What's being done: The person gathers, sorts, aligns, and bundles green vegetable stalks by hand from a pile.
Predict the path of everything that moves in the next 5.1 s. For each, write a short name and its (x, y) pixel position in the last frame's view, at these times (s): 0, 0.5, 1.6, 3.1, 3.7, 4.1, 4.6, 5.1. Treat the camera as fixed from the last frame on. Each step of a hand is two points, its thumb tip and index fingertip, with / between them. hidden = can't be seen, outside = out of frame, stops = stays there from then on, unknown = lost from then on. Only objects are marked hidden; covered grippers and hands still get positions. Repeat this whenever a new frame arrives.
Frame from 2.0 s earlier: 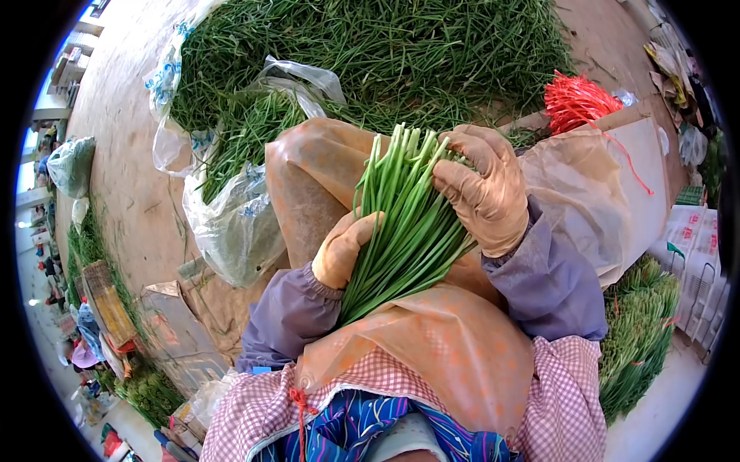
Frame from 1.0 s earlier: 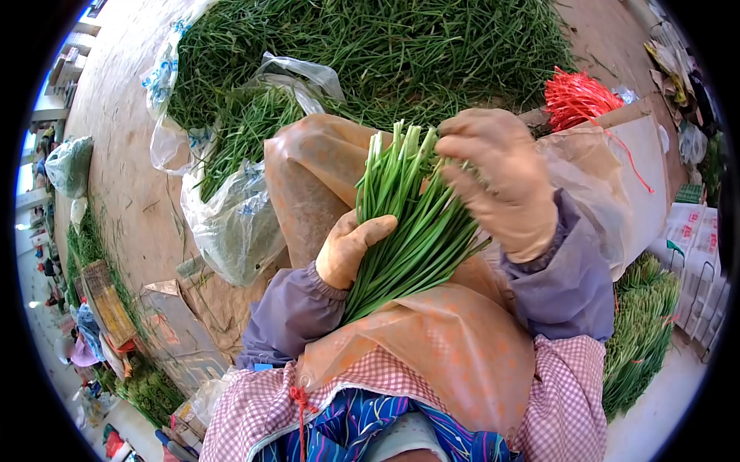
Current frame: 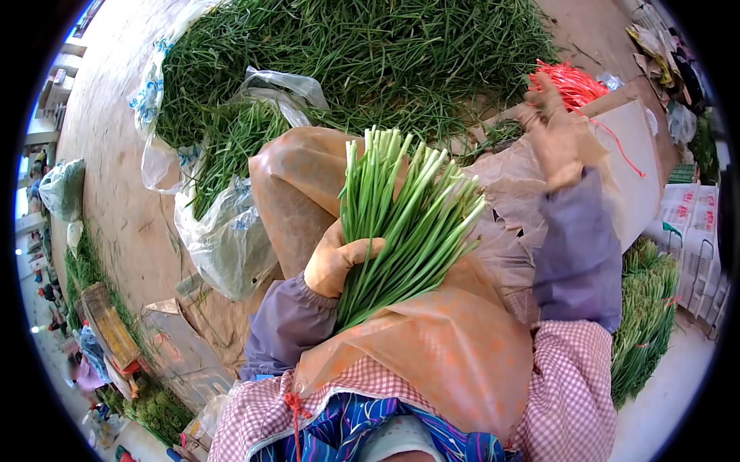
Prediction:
bunch of green chives: (399, 229) (393, 234) (385, 232) (393, 234) (403, 235) (406, 246) (394, 258) (447, 213)
left hand: (380, 246)/(387, 210) (376, 244)/(386, 216) (374, 244)/(381, 217) (378, 243)/(387, 212) (404, 269)/(418, 194) (425, 276)/(445, 231) (418, 216)/(408, 203) (432, 250)/(451, 189)
right hand: (521, 100)/(533, 78) (462, 177)/(468, 168) (470, 239)/(463, 242) (484, 203)/(458, 183) (467, 189)/(430, 159) (450, 185)/(424, 127) (442, 173)/(433, 142) (559, 74)/(543, 49)

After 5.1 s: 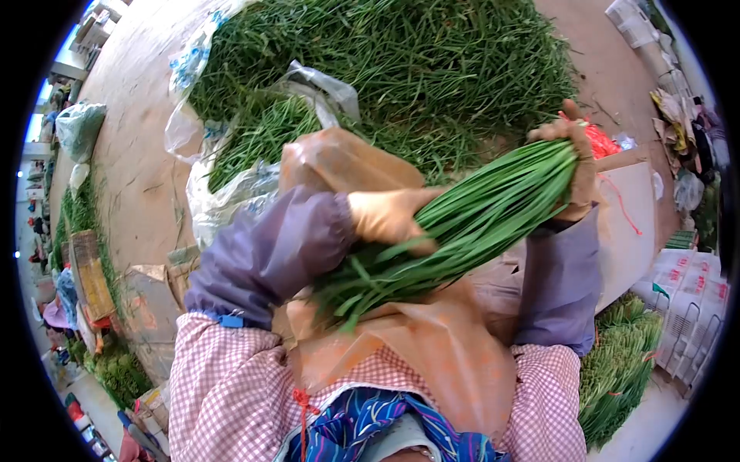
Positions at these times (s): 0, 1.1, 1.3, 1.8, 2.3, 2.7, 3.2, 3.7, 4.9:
bunch of green chives: (462, 225) (539, 179) (526, 183) (563, 190) (689, 289) (635, 257) (623, 227) (617, 230) (615, 245)
red plastic tie string: (621, 202) (621, 202) (621, 202) (621, 202) (621, 202) (621, 198) (624, 209) (626, 221) (638, 229)
left hand: (443, 257)/(466, 210) (386, 241)/(393, 232) (380, 194)/(390, 170) (538, 221)/(554, 187) (571, 168)/(575, 157) (600, 208)/(609, 187) (592, 225)/(593, 214) (590, 224)/(594, 217) (617, 218)/(630, 211)
right hand: (575, 126)/(566, 103) (653, 176)/(649, 169) (636, 167)/(630, 170) (621, 152)/(616, 146) unknown

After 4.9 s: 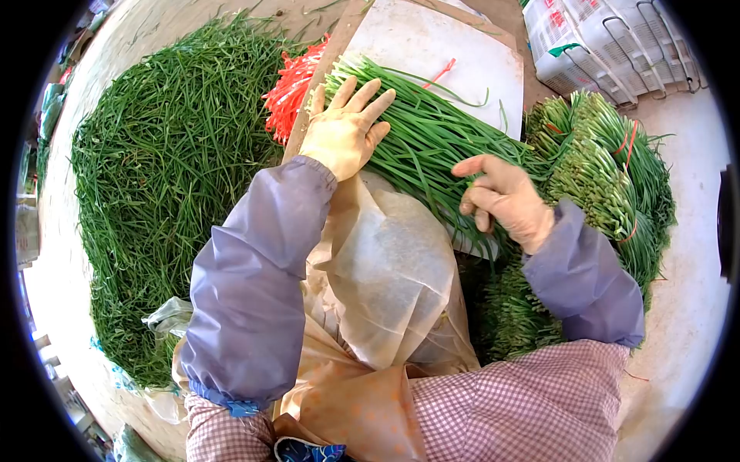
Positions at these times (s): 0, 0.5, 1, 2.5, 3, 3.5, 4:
left hand: (383, 126)/(390, 91) (382, 126)/(392, 93) (382, 126)/(392, 94) (408, 87)/(417, 56) (404, 106)/(406, 81) stops
right hand: (470, 193)/(460, 176) (441, 150)/(444, 157) (490, 206)/(498, 214) (527, 151)/(523, 148) (532, 127)/(529, 138) (493, 125)/(490, 132) (524, 115)/(514, 116)

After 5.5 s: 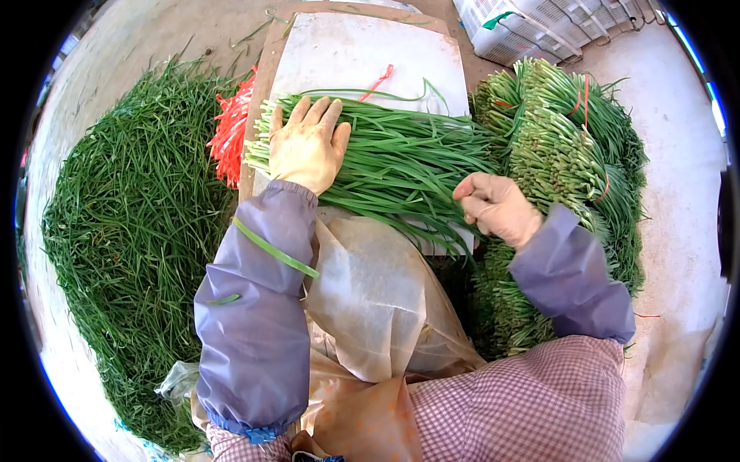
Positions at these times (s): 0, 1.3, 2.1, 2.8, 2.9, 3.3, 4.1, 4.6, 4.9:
left hand: (343, 127)/(335, 103) (343, 126)/(335, 101) (340, 127)/(332, 103) (202, 388)/(198, 374) (195, 409)/(190, 395) (246, 419)/(247, 411) (295, 455)/(285, 454) outside (203, 409)/(190, 414)
right hand: (464, 205)/(457, 200) (523, 156)/(515, 158) (477, 126)/(464, 123) (348, 190)/(338, 162) (351, 187)/(344, 157) (201, 431)/(181, 426) (269, 445)/(270, 439) (238, 418)/(243, 416) (233, 409)/(238, 408)

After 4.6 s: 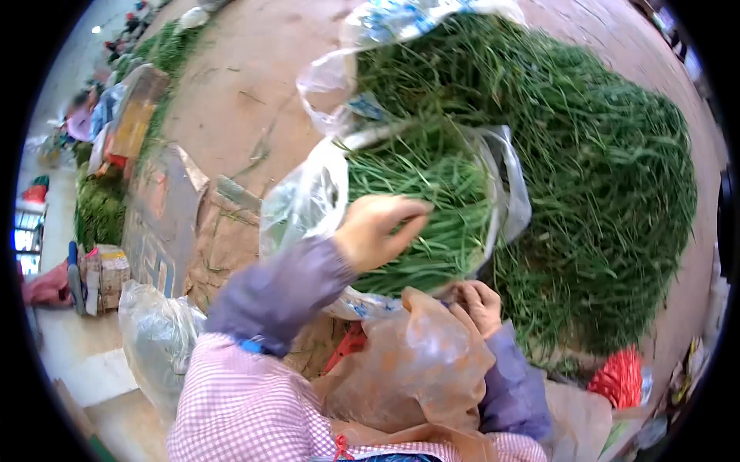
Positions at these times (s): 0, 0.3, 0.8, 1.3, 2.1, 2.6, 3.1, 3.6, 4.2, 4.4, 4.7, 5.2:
bunch of green chives: hidden hidden (441, 174) (443, 166) (451, 178) (442, 163) (441, 170) (414, 199) (383, 213) (408, 178) (390, 179) (549, 224)
left hand: (421, 221)/(428, 209) (467, 199)/(459, 161) (455, 203)/(454, 170) (436, 185)/(429, 141) (464, 202)/(453, 152) (444, 184)/(438, 139) (440, 189)/(434, 146) (411, 195)/(424, 185) (394, 228)/(397, 202) (408, 241)/(391, 205) (447, 254)/(455, 237) (438, 218)/(439, 195)
right hand: (464, 287)/(459, 289) (472, 279)/(466, 280) (465, 279)/(461, 278) (473, 224)/(472, 213) (444, 240)/(456, 220) (471, 231)/(476, 219) (456, 182)/(458, 146) (418, 239)/(422, 153) (373, 217)/(370, 181) (391, 180)/(396, 162) (388, 166)/(395, 149) (672, 229)/(675, 212)

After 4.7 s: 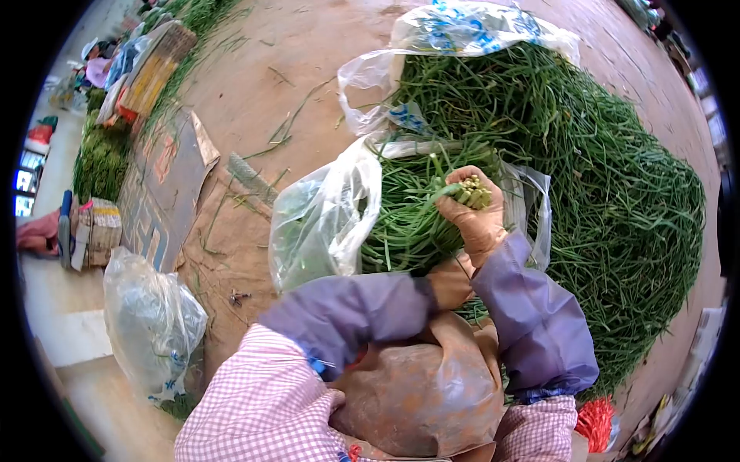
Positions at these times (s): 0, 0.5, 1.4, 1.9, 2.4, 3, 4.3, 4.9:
bunch of green chives: (439, 214) (574, 284) outside outside outside (535, 460) (622, 432) (515, 415)
left hand: (465, 288)/(476, 272) (464, 251)/(469, 227) outside unknown
right hand: (440, 199)/(451, 183) (676, 313)/(683, 298) unknown

